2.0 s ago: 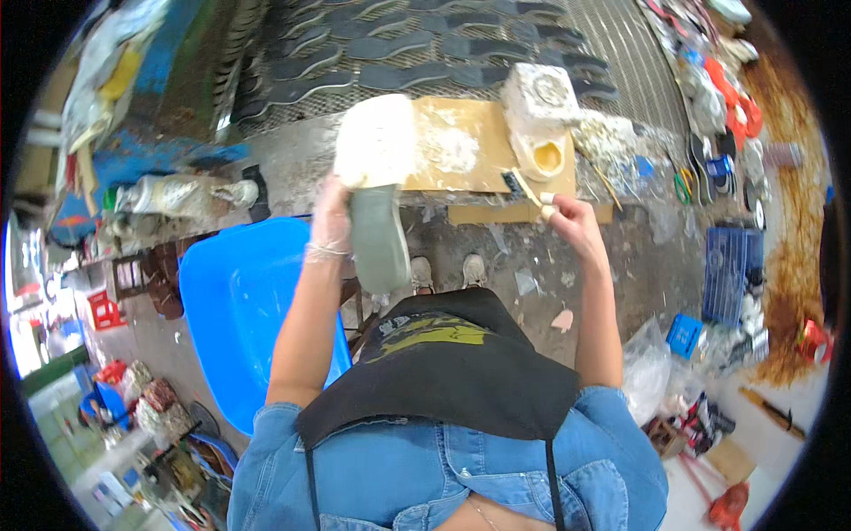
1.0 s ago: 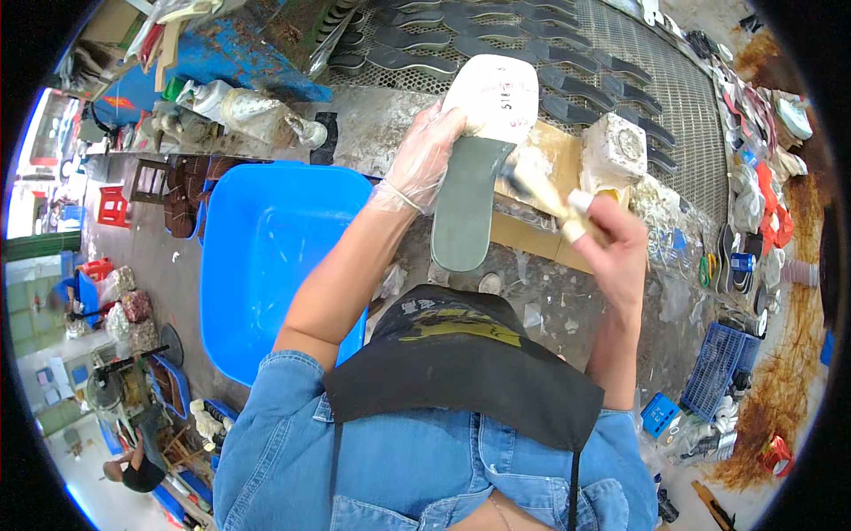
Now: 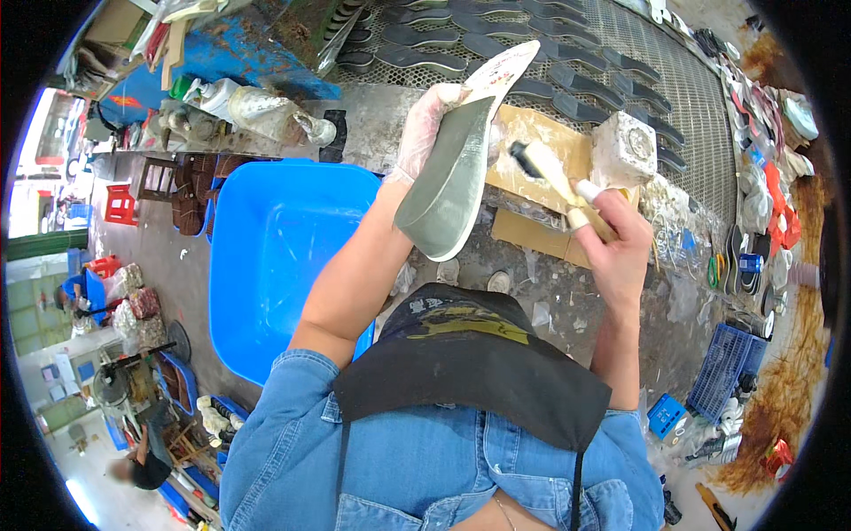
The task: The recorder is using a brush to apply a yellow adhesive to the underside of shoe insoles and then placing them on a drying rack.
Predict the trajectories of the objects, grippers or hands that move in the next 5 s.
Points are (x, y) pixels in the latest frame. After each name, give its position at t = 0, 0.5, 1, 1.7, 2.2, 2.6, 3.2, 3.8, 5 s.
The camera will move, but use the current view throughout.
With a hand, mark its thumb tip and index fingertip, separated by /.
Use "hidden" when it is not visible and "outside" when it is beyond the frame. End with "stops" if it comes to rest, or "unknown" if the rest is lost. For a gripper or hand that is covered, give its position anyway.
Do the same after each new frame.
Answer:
shoe insole, black on one side and grey-white on the other: (459, 153) (460, 156) (448, 123) (509, 146) (497, 110) (518, 98) (525, 124) (531, 183) (514, 167)
wooden-handled glue brush: (561, 183) (557, 150) (637, 228) (590, 173) (588, 164) (591, 161) (676, 168) (578, 126) (602, 226)
left hand: (457, 86)/(494, 97) (468, 96)/(491, 104) (423, 85)/(441, 73) (482, 106)/(506, 104) (469, 79)/(482, 73) (476, 96)/(477, 83) (522, 140)/(527, 118) (516, 177)/(529, 139) (495, 165)/(520, 148)
right hand: (572, 215)/(576, 188) (572, 186)/(578, 151) (634, 241)/(641, 229) (609, 198)/(610, 173) (598, 200)/(599, 174) (586, 196)/(602, 173) (648, 185)/(657, 165) (588, 183)/(573, 142) (617, 245)/(624, 232)

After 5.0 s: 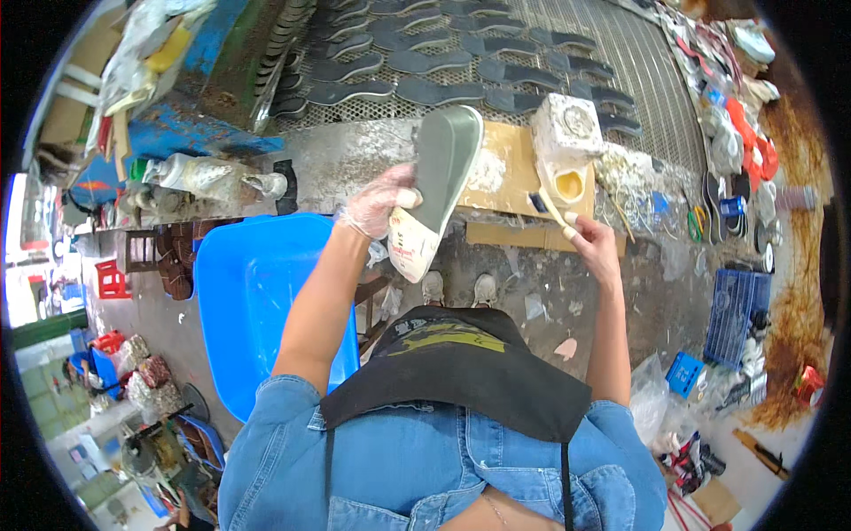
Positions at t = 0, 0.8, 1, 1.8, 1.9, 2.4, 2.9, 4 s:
shoe insole, black on one side and grey-white on the other: (435, 190) (421, 181) (413, 174) (398, 168) (395, 168) (402, 152) (393, 133) (409, 161)
wooden-handled glue brush: (556, 216) (525, 131) (488, 163) (487, 185) (503, 153) (485, 169) (451, 268) (476, 266)
left hand: (412, 196)/(441, 167) (381, 184)/(432, 153) (380, 173)/(425, 139) (399, 148)/(397, 152) (399, 143)/(398, 151) (401, 120)/(398, 134) (383, 109)/(399, 112) (392, 132)/(416, 134)
right hand: (576, 233)/(581, 217) (529, 173)/(536, 144) (509, 195)/(514, 168) (520, 198)/(524, 170) (521, 192)/(524, 164) (507, 200)/(514, 173) (479, 264)/(481, 240) (494, 261)/(496, 233)

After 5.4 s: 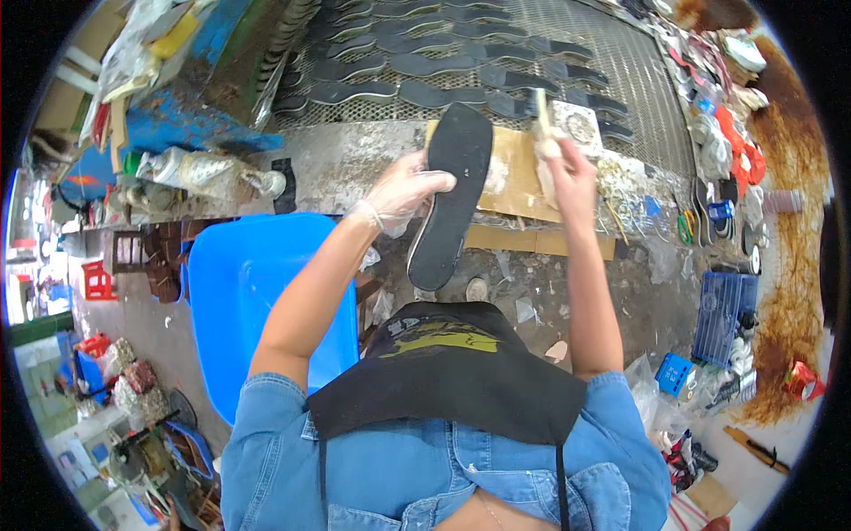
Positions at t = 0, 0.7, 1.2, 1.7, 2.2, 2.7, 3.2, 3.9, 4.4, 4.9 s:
shoe insole, black on one side and grey-white on the other: (451, 195) (472, 199) (466, 208) (477, 226) (458, 203) (478, 189) (469, 167) (416, 133) (481, 191) (466, 194)
wooden-handled glue brush: (544, 125) (505, 155) (524, 186) (541, 161) (584, 207) (559, 214) (533, 196) (538, 157) (535, 125) (523, 140)
left hand: (451, 182)/(456, 174) (472, 185)/(475, 178) (468, 193)/(477, 185) (483, 213)/(489, 203) (455, 189)/(455, 180) (477, 178)/(474, 165) (467, 154)/(465, 144) (410, 130)/(398, 111) (456, 267)/(453, 238) (472, 179)/(456, 147)
right hand: (525, 161)/(531, 143) (534, 184)/(535, 162) (557, 193)/(560, 174) (558, 194)/(565, 174) (590, 225)/(594, 212) (569, 237)/(571, 219) (556, 225)/(554, 200) (531, 183)/(536, 164) (527, 166)/(535, 128) (542, 175)/(546, 154)

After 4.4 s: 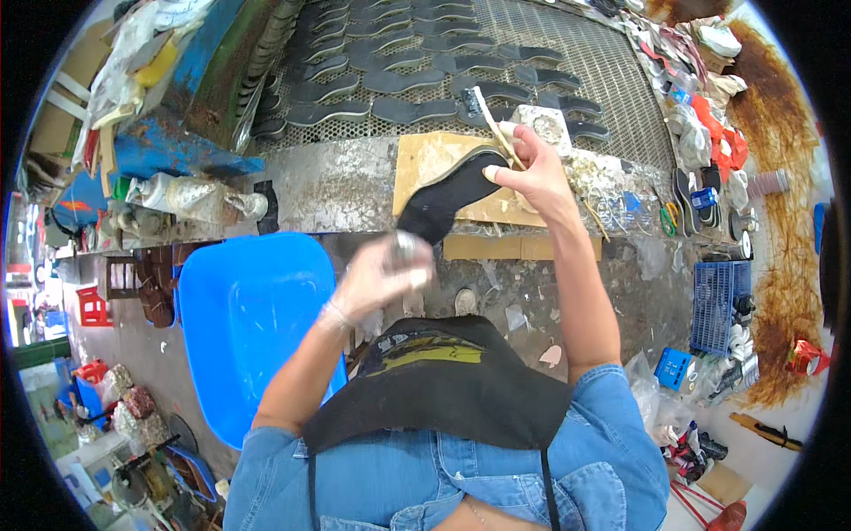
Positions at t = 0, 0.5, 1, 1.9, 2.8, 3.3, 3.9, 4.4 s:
shoe insole, black on one side and grey-white on the other: (445, 196) (431, 201) (439, 205) (486, 165) (507, 11) (516, 39) stops
wooden-handled glue brush: (495, 127) (481, 143) (497, 144) (570, 173) (615, 127) (615, 173) (577, 229) (557, 213)
left hand: (423, 272)/(421, 244) (435, 185)/(420, 156) (427, 161)/(428, 144) (477, 87)/(476, 104) (532, 5)/(531, 5) (542, 37)/(538, 34) (508, 14)/(506, 16) (471, 85)/(471, 85)
right hand: (487, 169)/(496, 131) (502, 175)/(506, 154) (520, 180)/(522, 157) (595, 195)/(590, 175) (619, 140)/(620, 135) (614, 180)/(617, 181) (586, 232)/(586, 238) (558, 245)/(573, 240)

